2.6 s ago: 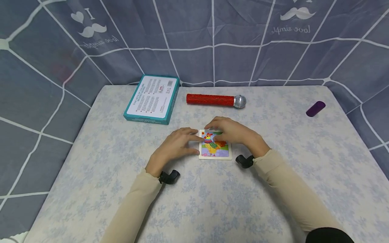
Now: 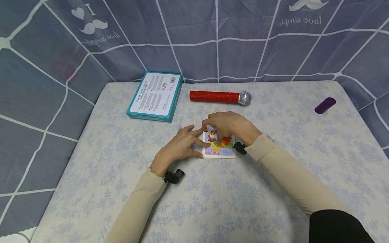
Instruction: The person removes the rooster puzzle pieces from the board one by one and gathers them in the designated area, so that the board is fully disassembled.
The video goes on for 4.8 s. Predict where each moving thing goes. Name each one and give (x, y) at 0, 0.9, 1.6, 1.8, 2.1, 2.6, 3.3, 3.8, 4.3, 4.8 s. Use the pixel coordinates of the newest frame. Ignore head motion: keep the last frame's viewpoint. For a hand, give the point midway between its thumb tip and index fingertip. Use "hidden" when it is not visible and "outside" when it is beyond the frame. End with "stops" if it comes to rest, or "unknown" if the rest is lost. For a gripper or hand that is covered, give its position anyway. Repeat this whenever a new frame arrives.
puzzle piece with rooster head: (211, 134) (211, 135) (211, 133) (211, 133) (211, 131) (240, 127) (246, 129) (246, 130) hidden hidden
right hand: (210, 139) (212, 136) (207, 133) (208, 130) (210, 127) (235, 121) (243, 125) (242, 124) (220, 127) (214, 135)

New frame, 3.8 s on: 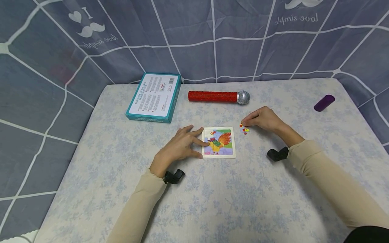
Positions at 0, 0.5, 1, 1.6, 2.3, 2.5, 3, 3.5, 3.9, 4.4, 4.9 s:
puzzle piece with blue sky: (218, 133) (218, 133) (217, 134) (217, 133) (217, 133) (217, 134) (232, 128) (258, 128) stops
right hand: (241, 123) (218, 127) (212, 135) (213, 135) (215, 130) (215, 130) (232, 123) (256, 123) (256, 123) (257, 125) (249, 121)

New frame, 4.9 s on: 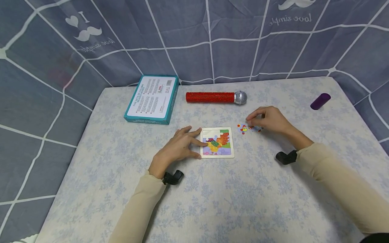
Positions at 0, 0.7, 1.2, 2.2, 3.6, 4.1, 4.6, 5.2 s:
green corner puzzle piece with red tail: (225, 134) (225, 134) (224, 134) (226, 134) (247, 128) (267, 128) stops
right hand: (247, 121) (221, 134) (221, 135) (224, 135) (244, 121) (264, 122) stops

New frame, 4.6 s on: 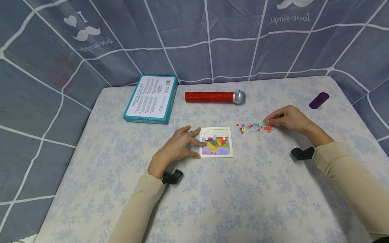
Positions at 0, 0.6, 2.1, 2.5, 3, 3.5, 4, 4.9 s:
puzzle piece with rooster chest: (208, 140) (208, 140) (208, 140) (208, 140) (208, 141) (208, 141) (209, 140) (227, 140)
right hand: (264, 121) (265, 122) (207, 138) (207, 141) (207, 141) (207, 141) (207, 141) (228, 135)

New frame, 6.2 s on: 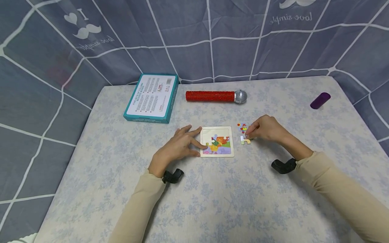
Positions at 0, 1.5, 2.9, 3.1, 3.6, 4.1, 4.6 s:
puzzle piece with green wing: (216, 141) (216, 141) (216, 141) (218, 140) (245, 142) (259, 141) (259, 140)
right hand: (244, 137) (224, 135) (218, 139) (220, 137) (246, 138) (260, 137) (257, 135)

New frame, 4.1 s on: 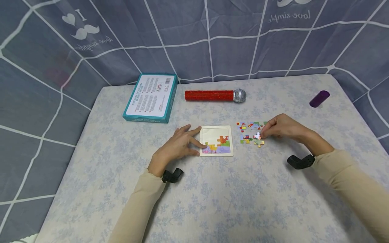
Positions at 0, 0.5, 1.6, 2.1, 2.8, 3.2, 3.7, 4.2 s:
orange and green puzzle piece: (224, 140) (224, 140) (224, 141) (224, 140) (235, 138) (260, 136) (273, 138) (272, 138)
right hand: (259, 136) (257, 134) (226, 141) (226, 138) (238, 134) (264, 132) (275, 135) (273, 135)

